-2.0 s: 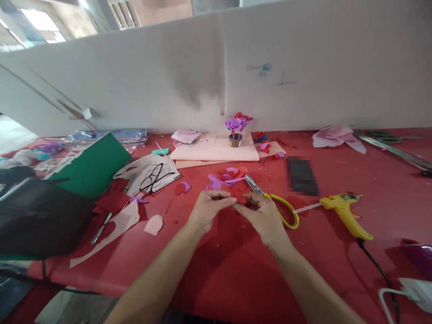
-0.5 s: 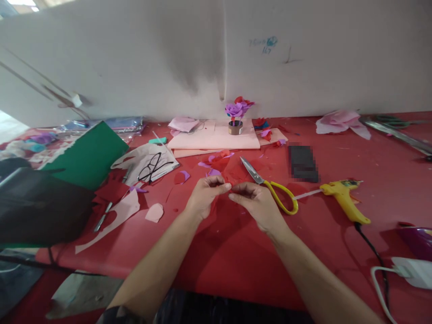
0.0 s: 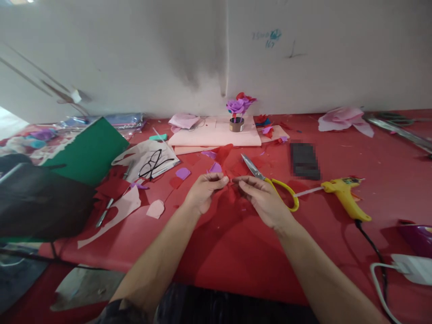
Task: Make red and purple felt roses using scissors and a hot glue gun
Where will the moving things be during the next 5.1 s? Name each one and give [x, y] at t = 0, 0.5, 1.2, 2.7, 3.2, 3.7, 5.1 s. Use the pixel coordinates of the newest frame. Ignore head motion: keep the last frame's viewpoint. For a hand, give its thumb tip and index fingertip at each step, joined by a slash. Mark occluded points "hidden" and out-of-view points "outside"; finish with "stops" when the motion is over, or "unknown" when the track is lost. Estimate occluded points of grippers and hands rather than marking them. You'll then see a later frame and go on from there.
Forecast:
red and purple felt rose: [221, 158] [213, 158] [206, 155] [217, 162] [233, 165] [223, 159] [214, 156]
left hand: [231, 179]/[225, 183] [228, 177]/[224, 180] [223, 172]/[221, 175] [234, 178]/[229, 181] [236, 183]/[234, 181] [234, 182]/[226, 180] [233, 182]/[225, 182]
right hand: [238, 184]/[234, 182] [236, 183]/[235, 189] [230, 197]/[232, 185] [233, 189]/[229, 189] [230, 191]/[224, 190] [234, 191]/[228, 191] [232, 190]/[228, 191]

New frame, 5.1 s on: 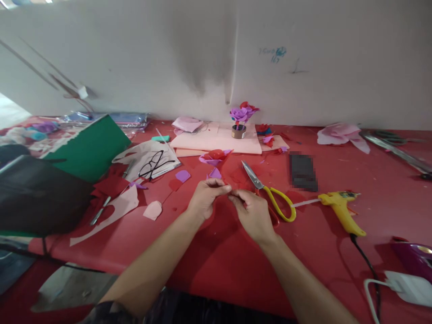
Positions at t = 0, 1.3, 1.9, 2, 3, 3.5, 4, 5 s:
left hand: [233, 189]/[225, 188] [232, 187]/[221, 185] [229, 184]/[220, 188] [229, 185]/[219, 187] [228, 180]/[226, 184] [227, 178]/[225, 182] [229, 184]/[221, 185] [232, 184]/[227, 188]
right hand: [232, 196]/[228, 196] [228, 199]/[223, 197] [226, 199]/[224, 199] [226, 198]/[223, 198] [228, 195]/[227, 207] [230, 193]/[228, 202] [226, 195]/[225, 203] [231, 192]/[228, 199]

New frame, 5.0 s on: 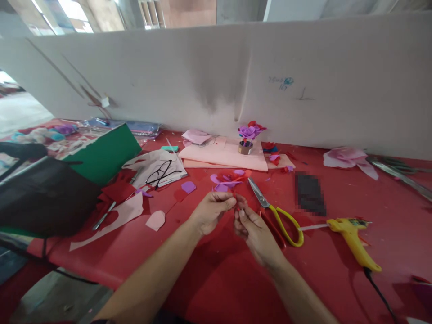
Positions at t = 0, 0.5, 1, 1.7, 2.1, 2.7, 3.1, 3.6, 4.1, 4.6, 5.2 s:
red and purple felt rose: [228, 182] [227, 181] [220, 173] [206, 162] [178, 163] [177, 169] [185, 172] [192, 177] [193, 177] [180, 156] [210, 171]
scissors with yellow and red handles: [273, 210] [273, 210] [273, 210] [273, 210] [273, 210] [272, 210] [238, 257] [245, 243] [246, 242] [267, 208] [271, 213]
left hand: [240, 201]/[235, 205] [239, 201]/[232, 199] [233, 195]/[223, 196] [224, 186]/[221, 186] [207, 175]/[201, 179] [208, 177]/[203, 181] [214, 181]/[212, 184] [226, 189]/[224, 188] [227, 189]/[224, 188] [207, 175]/[204, 176] [235, 194]/[233, 193]
right hand: [238, 209]/[234, 216] [235, 211]/[232, 219] [242, 208]/[235, 213] [252, 202]/[245, 197] [298, 240]/[299, 224] [275, 226]/[275, 208] [249, 276]/[236, 276] [252, 237]/[235, 255] [252, 233]/[238, 257] [265, 219]/[268, 206] [236, 212]/[243, 199]

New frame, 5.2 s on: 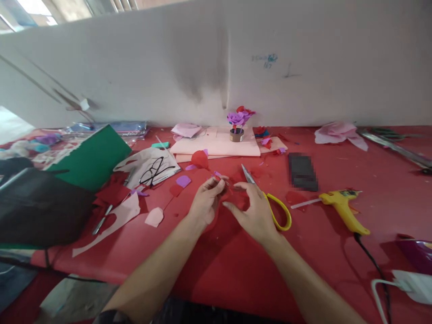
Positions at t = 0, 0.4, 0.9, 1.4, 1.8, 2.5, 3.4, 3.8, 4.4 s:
red and purple felt rose: [200, 162] [205, 164] [212, 161] [217, 163] [219, 165] [220, 167] [222, 175] [219, 172] [221, 179]
yellow hot glue gun: [341, 203] [341, 203] [341, 203] [341, 203] [341, 203] [341, 203] [341, 203] [343, 202] [377, 199]
left hand: [228, 182]/[226, 181] [232, 186]/[230, 184] [234, 187]/[235, 186] [237, 193]/[231, 194] [231, 187]/[229, 190] [227, 183]/[225, 183] [232, 187]/[230, 187] [229, 185]/[225, 184] [232, 190]/[227, 191]
right hand: [230, 199]/[236, 186] [236, 196]/[234, 196] [236, 195]/[232, 197] [232, 200]/[232, 203] [229, 203]/[229, 199] [232, 203]/[232, 208] [235, 196]/[232, 195] [320, 206]/[324, 197] [349, 208]/[348, 203]

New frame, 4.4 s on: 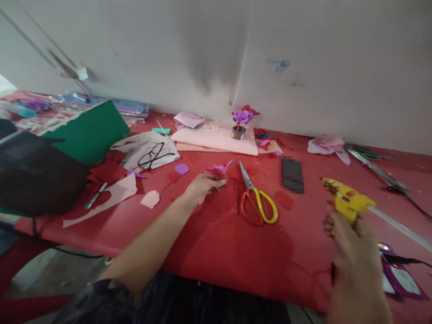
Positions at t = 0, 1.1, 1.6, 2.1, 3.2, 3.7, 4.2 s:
yellow hot glue gun: [349, 202] [255, 211] [254, 215] [306, 208] [321, 204] stops
right hand: [326, 207]/[326, 204] [251, 218]/[251, 230] [249, 223]/[257, 246] [294, 215]/[296, 214] [235, 185]/[233, 186] [231, 189]/[230, 191] [229, 188]/[229, 188]

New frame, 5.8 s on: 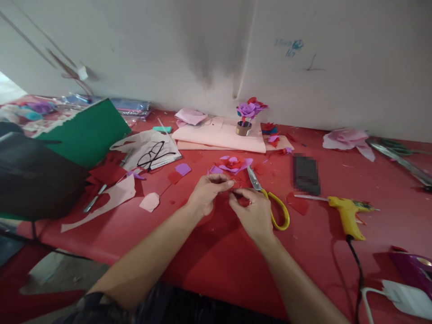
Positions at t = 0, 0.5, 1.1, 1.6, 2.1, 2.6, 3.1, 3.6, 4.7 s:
red and purple felt rose: [231, 167] [232, 166] [222, 160] [222, 160] [224, 161] [223, 161] [218, 161] [218, 161] [221, 166]
yellow hot glue gun: [348, 212] [348, 212] [348, 212] [348, 212] [348, 212] [348, 212] [356, 214] hidden [260, 208]
left hand: [238, 183]/[230, 182] [237, 181]/[232, 182] [227, 173]/[224, 176] [229, 173]/[224, 177] [230, 175]/[224, 176] [231, 176]/[226, 176] [228, 174]/[223, 173] [227, 174]/[223, 175] [230, 178]/[227, 179]
right hand: [233, 194]/[228, 194] [232, 194]/[229, 194] [237, 188]/[232, 191] [228, 197]/[227, 192] [229, 195]/[229, 197] [296, 198]/[298, 193] [347, 217]/[367, 220] unknown

